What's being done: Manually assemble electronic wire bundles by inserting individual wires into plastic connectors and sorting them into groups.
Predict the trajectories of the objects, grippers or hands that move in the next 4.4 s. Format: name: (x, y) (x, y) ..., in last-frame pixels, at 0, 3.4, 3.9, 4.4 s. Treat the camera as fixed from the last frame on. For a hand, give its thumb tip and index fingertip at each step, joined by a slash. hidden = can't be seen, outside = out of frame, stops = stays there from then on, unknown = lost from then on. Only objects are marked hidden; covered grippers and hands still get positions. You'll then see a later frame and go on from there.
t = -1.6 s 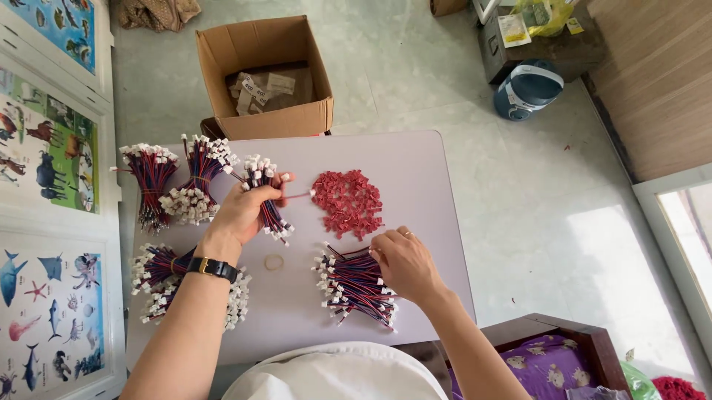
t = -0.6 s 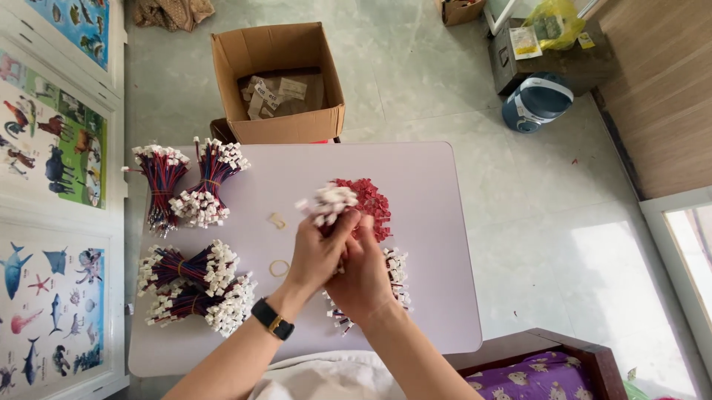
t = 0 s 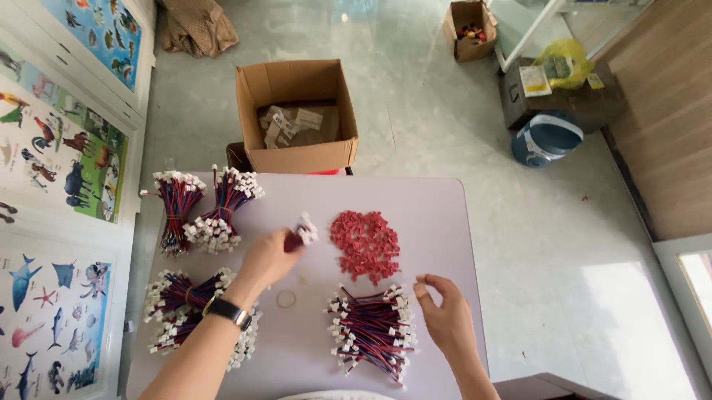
loose bunch of red and blue wires with white connectors: (298, 236) (255, 215) stops
left hand: (305, 249)/(294, 244) outside (151, 361)/(142, 352) (182, 314)/(177, 306)

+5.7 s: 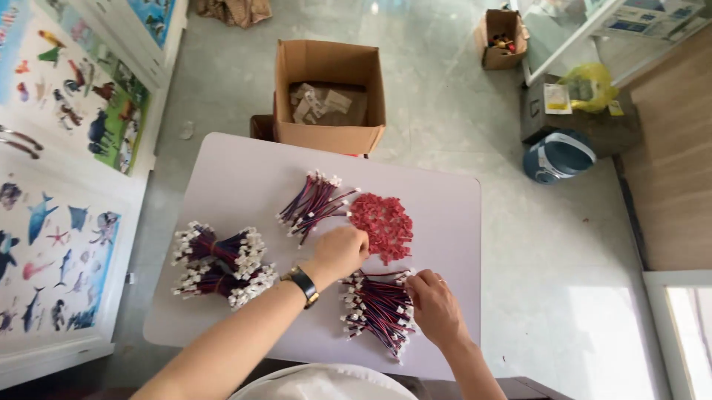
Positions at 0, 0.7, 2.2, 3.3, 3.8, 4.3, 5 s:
small bunch of wires with white connectors: (384, 274) (398, 278) (363, 267) (377, 250) (346, 245) (347, 249) (362, 245)
single wire with white connectors: hidden hidden hidden hidden hidden (376, 279) (387, 262)
left hand: (366, 251)/(362, 250) (365, 251)/(364, 251) (365, 271)/(369, 262) (383, 254)/(386, 242) (356, 252)/(355, 243) (344, 255)/(346, 250) (375, 256)/(377, 249)
right hand: (410, 290)/(408, 282) (419, 288)/(419, 283) (378, 265)/(369, 266) (394, 245)/(390, 254) (392, 263)/(396, 262) (403, 279)/(404, 274) (397, 266)/(395, 257)

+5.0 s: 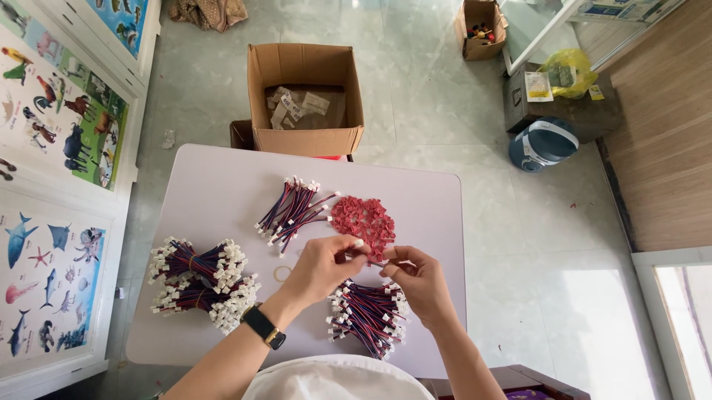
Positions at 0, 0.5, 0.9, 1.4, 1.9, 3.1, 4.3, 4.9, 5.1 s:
small bunch of wires with white connectors: (349, 248) (356, 254) (357, 257) (359, 255) (357, 246) (343, 237) (365, 253) (371, 249) (375, 247)
single wire with white connectors: hidden hidden hidden hidden hidden (383, 272) (386, 262) (393, 257) (391, 259)
left hand: (363, 258)/(365, 251) (373, 258)/(378, 251) (371, 262)/(381, 245) (375, 265)/(376, 253) (363, 253)/(367, 245) (374, 253)/(373, 251) (382, 263)/(389, 254) (396, 259)/(394, 249) (397, 253)/(395, 242)
right hand: (388, 266)/(385, 257) (385, 260)/(378, 261) (392, 253)/(384, 261) (389, 257)/(380, 262) (393, 263)/(389, 263) (402, 272)/(392, 272) (397, 257)/(386, 262) (406, 248)/(396, 256) (406, 244)/(396, 251)

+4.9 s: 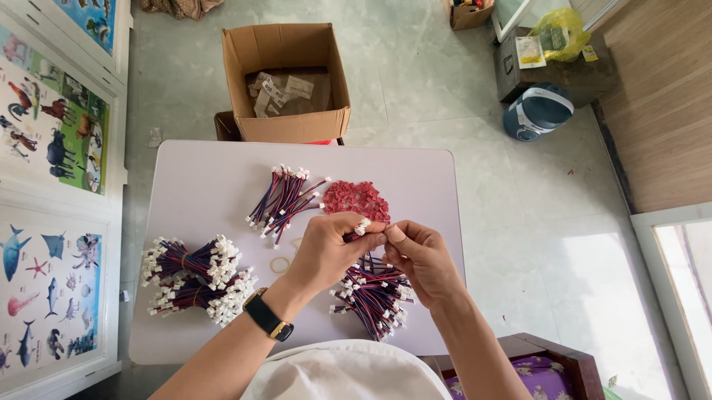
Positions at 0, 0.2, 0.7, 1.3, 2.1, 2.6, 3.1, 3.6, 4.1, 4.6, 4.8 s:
small bunch of wires with white connectors: (355, 231) (359, 229) (360, 230) (329, 216) (369, 234) (371, 234) (365, 232) (334, 224) (331, 227) (350, 231) (353, 235)
single wire with white connectors: hidden hidden hidden (385, 259) (406, 235) (393, 238) (386, 235) hidden hidden hidden hidden
single wire with white connectors: hidden hidden hidden hidden hidden hidden hidden hidden (354, 256) (374, 236) (374, 238)
left hand: (381, 239)/(378, 229) (382, 234)/(379, 223) (379, 235)/(382, 220) (330, 224)/(323, 219) (386, 245)/(388, 233) (390, 243)/(389, 235) (382, 240)/(385, 227) (344, 236)/(340, 223) (341, 232)/(338, 226) (368, 241)/(368, 231) (373, 243)/(372, 234)
right hand: (392, 227)/(383, 236) (391, 223)/(382, 232) (389, 224)/(381, 235) (413, 269)/(416, 262) (397, 243)/(396, 234) (402, 235)/(395, 242) (399, 228)/(393, 237) (385, 252)/(389, 243) (384, 258)/(381, 255) (383, 231)/(378, 231) (384, 233)/(375, 243)

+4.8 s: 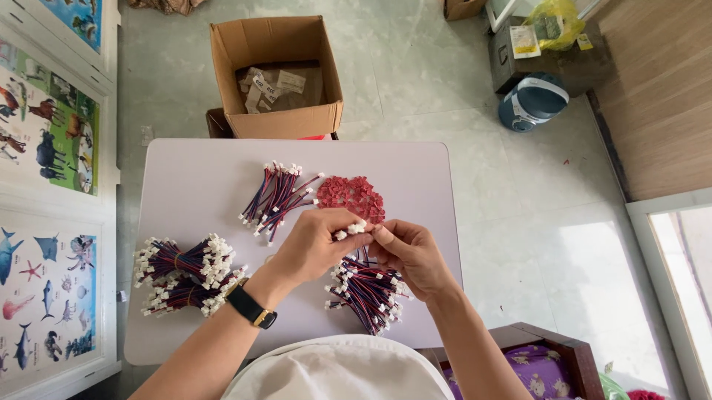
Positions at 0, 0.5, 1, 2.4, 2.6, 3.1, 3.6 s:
small bunch of wires with white connectors: (348, 231) (343, 218) (351, 233) (349, 232) (345, 230) (350, 236) (323, 221)
single wire with white connectors: hidden hidden (388, 266) (373, 245) (373, 235) (375, 237) hidden
left hand: (369, 239)/(367, 230) (351, 224)/(353, 214) (346, 237)/(344, 231) (365, 241)/(363, 230) (365, 239)/(367, 231) (371, 242)/(366, 235) (329, 229)/(320, 220)
right hand: (380, 228)/(370, 238) (388, 235)/(382, 237) (405, 267)/(408, 260) (381, 241)/(382, 221) (380, 236)/(377, 229) (383, 235)/(372, 244) (412, 259)/(414, 250)

